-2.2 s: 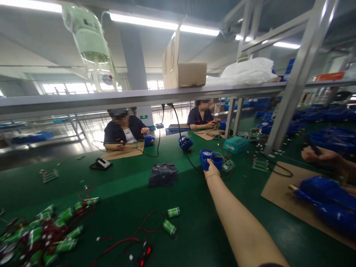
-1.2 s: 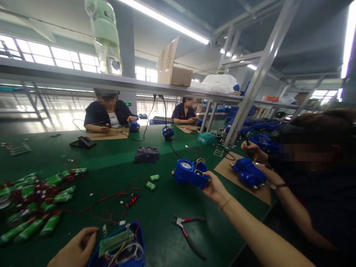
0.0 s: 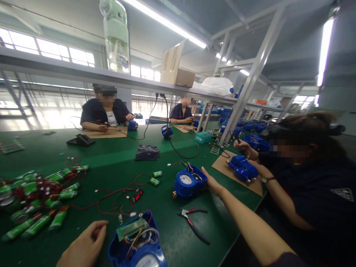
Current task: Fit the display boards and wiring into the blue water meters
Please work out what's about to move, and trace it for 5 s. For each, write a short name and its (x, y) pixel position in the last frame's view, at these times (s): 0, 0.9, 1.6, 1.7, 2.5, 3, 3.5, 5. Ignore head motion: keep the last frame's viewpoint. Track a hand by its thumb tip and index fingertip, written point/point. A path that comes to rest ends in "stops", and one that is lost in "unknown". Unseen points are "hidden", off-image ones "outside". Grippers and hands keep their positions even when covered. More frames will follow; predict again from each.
blue water meter: (190, 182) (189, 182) (183, 186) stops
green display board with wires: hidden hidden (159, 189) (158, 190) (155, 190) (176, 161) (179, 171) (179, 169)
right hand: (199, 168)/(195, 178) (196, 178)/(202, 172) (185, 174)/(179, 171) (183, 174)/(179, 172) (157, 189)/(155, 192) (179, 161)/(181, 154) (182, 169)/(183, 163) (199, 192)/(197, 187)

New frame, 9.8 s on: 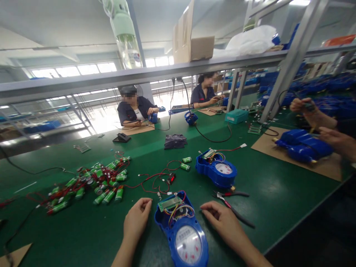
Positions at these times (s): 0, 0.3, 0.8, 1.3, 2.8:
right hand: (203, 209)/(200, 210) (204, 209)/(200, 210) (203, 209)/(200, 210) (203, 209)/(200, 210) (202, 203)/(198, 202)

